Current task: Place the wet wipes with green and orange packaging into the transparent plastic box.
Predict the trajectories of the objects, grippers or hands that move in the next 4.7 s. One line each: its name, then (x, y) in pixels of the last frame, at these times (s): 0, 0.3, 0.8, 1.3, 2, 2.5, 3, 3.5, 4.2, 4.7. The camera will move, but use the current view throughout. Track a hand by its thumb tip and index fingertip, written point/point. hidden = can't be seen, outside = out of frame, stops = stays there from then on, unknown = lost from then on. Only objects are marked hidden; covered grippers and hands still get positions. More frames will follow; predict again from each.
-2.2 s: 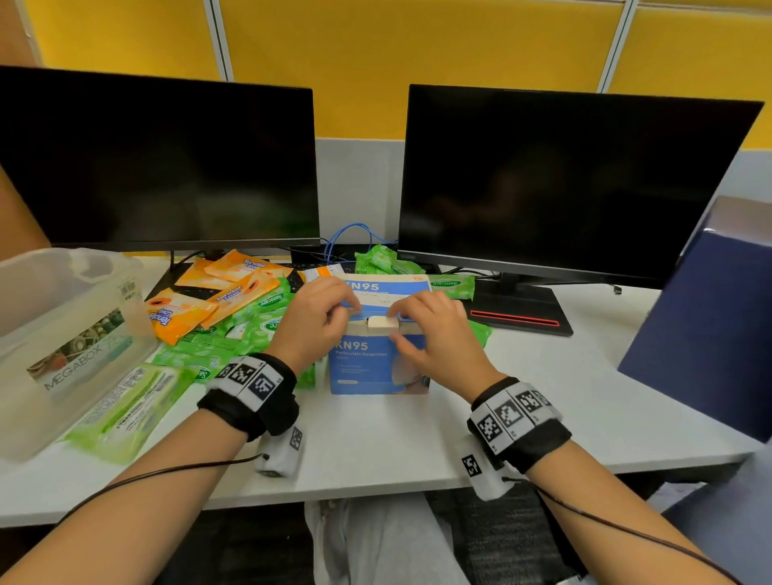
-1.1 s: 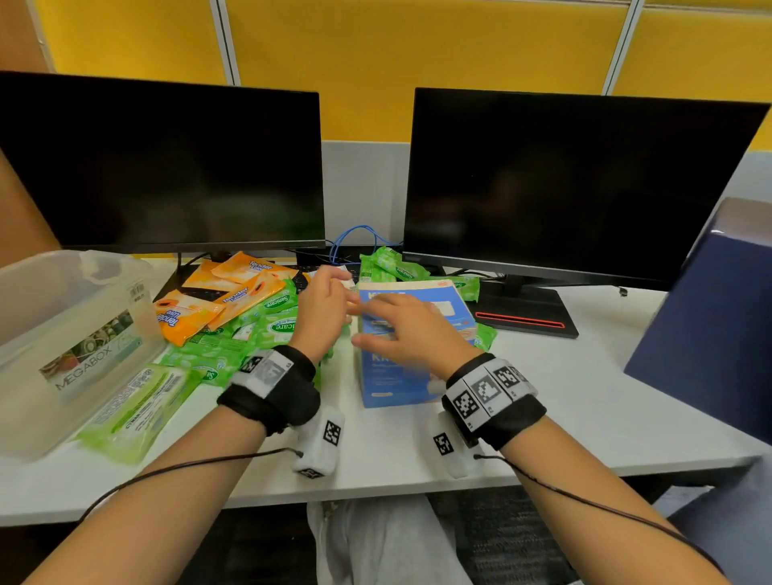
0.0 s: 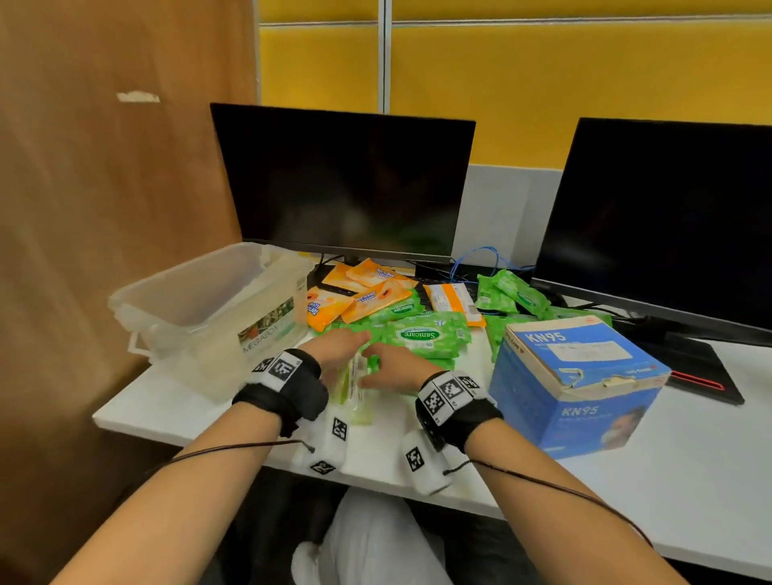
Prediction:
transparent plastic box: (220, 318) (220, 310) (257, 335) (280, 335) (286, 333) (292, 328) (291, 328) (292, 329) (286, 327) (282, 327)
pale green wet wipes pack: (352, 388) (329, 394) (355, 295) (248, 311) (262, 382) (262, 382) (262, 382) (262, 382) hidden hidden
green wet wipes pack: (359, 334) (359, 334) (359, 334) (359, 334) (360, 350) (360, 361) (377, 332) (375, 251) (247, 367) (249, 366)
left hand: (371, 333)/(355, 338) (263, 316)/(245, 318) (224, 283)/(221, 284) (195, 307)/(195, 275) (198, 301)/(225, 274) (204, 297)/(223, 264) (205, 300)/(223, 265) (213, 293)/(224, 266) (228, 311)/(206, 287) (215, 317)/(206, 282)
right hand: (359, 381)/(365, 350) (302, 421)/(315, 358) (358, 272)/(341, 277) (244, 305)/(250, 293) (239, 319)/(239, 315) (357, 379)/(368, 353) (383, 323)/(391, 311) (381, 256)/(393, 248) (237, 325)/(247, 320) unknown

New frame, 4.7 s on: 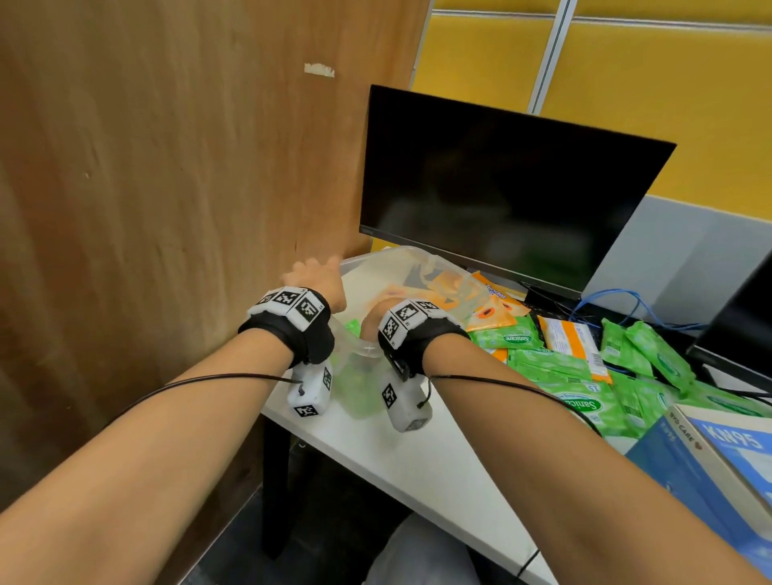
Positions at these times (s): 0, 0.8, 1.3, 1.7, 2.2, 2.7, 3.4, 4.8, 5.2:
transparent plastic box: (388, 326) (392, 330) (397, 330) (402, 328) (397, 330) (399, 330) (404, 328) (396, 327) (396, 327)
green wet wipes pack: (507, 337) (494, 335) (489, 334) (502, 304) (391, 290) (370, 355) (371, 376) hidden hidden
green wet wipes pack: (549, 367) (549, 367) (549, 367) (549, 367) (549, 367) (549, 367) (526, 370) (364, 328) (373, 344)
left hand: (334, 303)/(331, 265) (324, 283)/(339, 260) (325, 277)/(349, 255) (328, 276)/(352, 254) (369, 238)/(352, 229) (354, 278)/(367, 259) (338, 281)/(362, 247) (373, 291)/(381, 282) (363, 316)/(374, 309)

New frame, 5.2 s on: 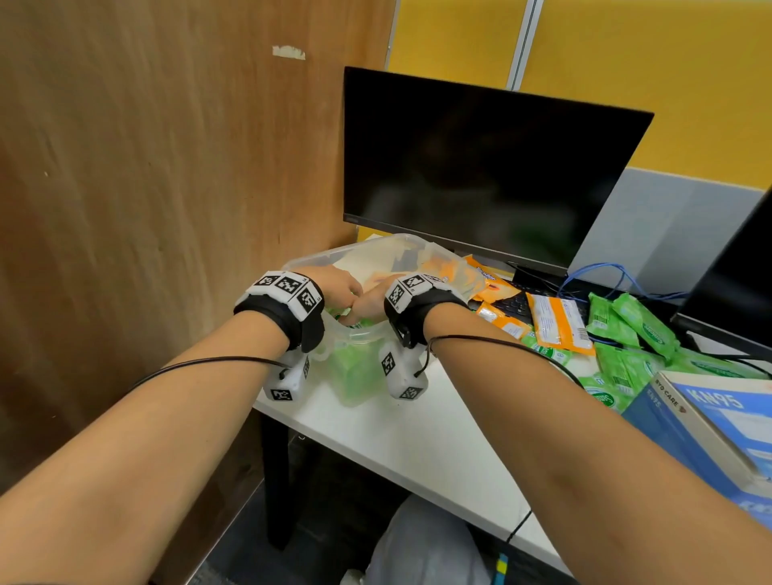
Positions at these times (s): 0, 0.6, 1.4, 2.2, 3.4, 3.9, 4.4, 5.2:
green wet wipes pack: (550, 353) (526, 359) (526, 290) (349, 311) (357, 319) (358, 319) (354, 310) hidden
green wet wipes pack: (465, 320) (465, 320) (465, 320) hidden (464, 326) (474, 307) (433, 195) (360, 308)
left hand: (349, 307)/(360, 299) (370, 312)/(368, 304) (361, 304)/(365, 311) (354, 282)/(363, 280) (375, 309)/(362, 304) (372, 313)/(361, 294) (355, 222)/(343, 233) (367, 279)/(349, 278)
right hand: (343, 315)/(373, 296) (526, 343)/(532, 332) (534, 285)/(542, 287) (351, 312)/(371, 308) (462, 323)/(464, 332) (472, 306)/(475, 310) (473, 195)/(467, 205) (350, 315)/(381, 294)

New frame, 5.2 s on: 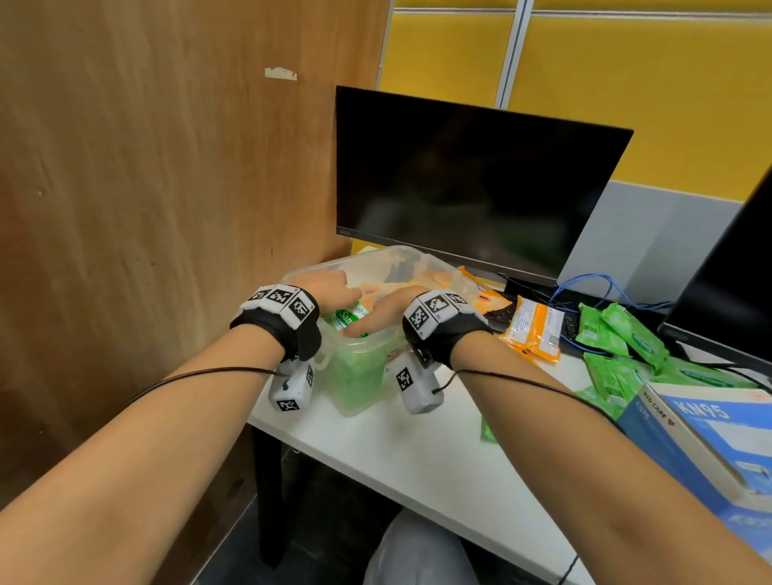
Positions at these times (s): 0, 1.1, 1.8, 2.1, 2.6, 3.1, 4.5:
green wet wipes pack: (351, 320) (372, 331) (376, 332) (370, 330) hidden hidden hidden
green wet wipes pack: (490, 429) (513, 427) (515, 244) (411, 298) (380, 325) (384, 337) (388, 340)
green wet wipes pack: (600, 404) (600, 404) (600, 404) (600, 404) hidden hidden (523, 380)
left hand: (358, 291)/(341, 290) (395, 318)/(365, 293) (400, 301)/(389, 305) (374, 238)/(374, 250) (365, 275)/(361, 284) (401, 304)/(386, 311) (403, 310)/(387, 315)
right hand: (341, 327)/(373, 306) (516, 448)/(496, 392) (545, 231)/(533, 221) (417, 269)/(416, 272) (371, 314)/(384, 301) (431, 277)/(420, 295) (521, 380)/(536, 376)

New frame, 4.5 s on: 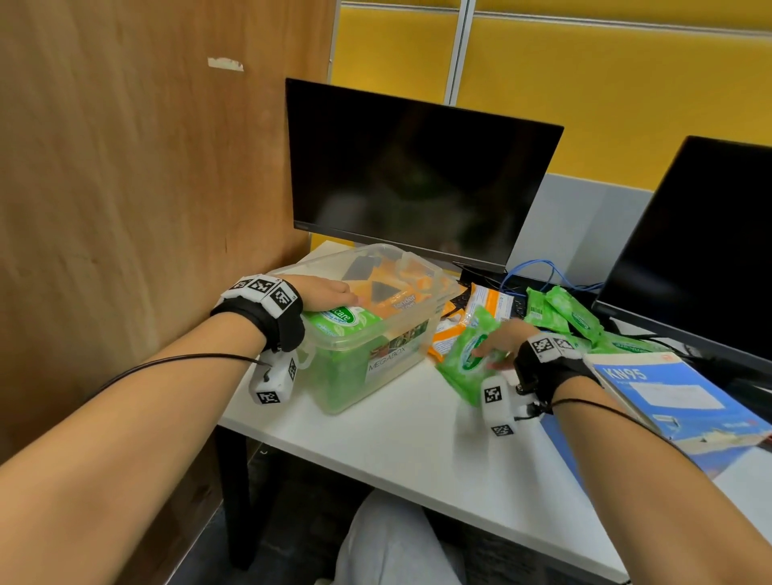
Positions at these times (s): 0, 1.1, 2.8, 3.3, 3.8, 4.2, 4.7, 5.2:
green wet wipes pack: (341, 321) (346, 322) (349, 329) stops
green wet wipes pack: (472, 356) (373, 309) hidden (390, 366) (393, 367) (391, 368) (392, 368) (387, 328)
left hand: (362, 299)/(347, 305) (365, 300)/(352, 308) (377, 310)/(365, 320) stops
right hand: (475, 360)/(488, 355) (407, 317)/(401, 299) unknown

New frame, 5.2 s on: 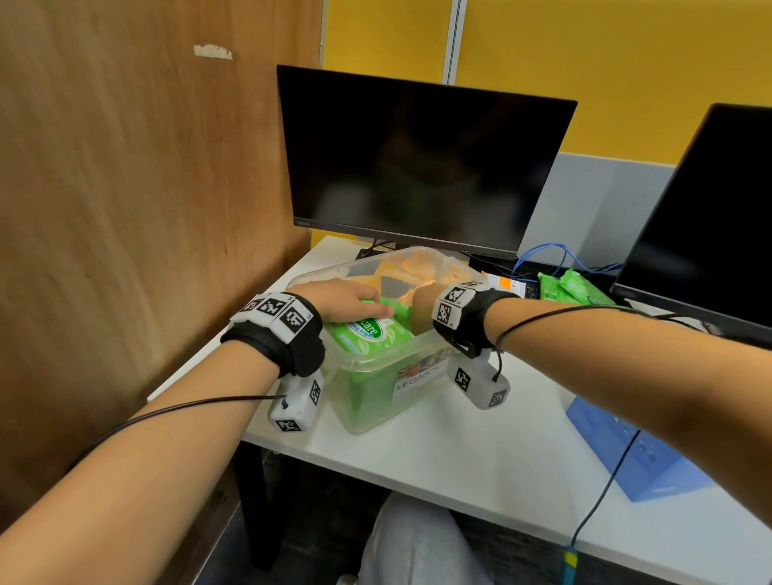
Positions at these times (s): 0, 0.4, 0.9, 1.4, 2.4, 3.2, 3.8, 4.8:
transparent plastic box: (386, 338) (386, 338) (386, 338) (386, 338) (386, 338) (386, 338) (386, 338) (472, 318)
green wet wipes pack: (368, 332) (369, 330) (380, 323) (426, 319) stops
green wet wipes pack: (401, 326) (412, 370) (427, 371) hidden hidden hidden hidden hidden
green wet wipes pack: hidden hidden hidden (582, 348) (613, 249) (474, 316) (478, 356) (473, 349)
left hand: (396, 310)/(382, 318) (398, 308)/(383, 315) (411, 300)/(388, 293) (458, 299)/(440, 294) (453, 290)/(437, 297) (455, 292)/(439, 292) stops
right hand: (417, 331)/(416, 313) (437, 328)/(414, 316) (527, 248)/(514, 258) (586, 332)/(593, 332) (594, 251)/(597, 253) (489, 306)/(486, 292) (471, 321)/(469, 311) (543, 328)/(542, 297)

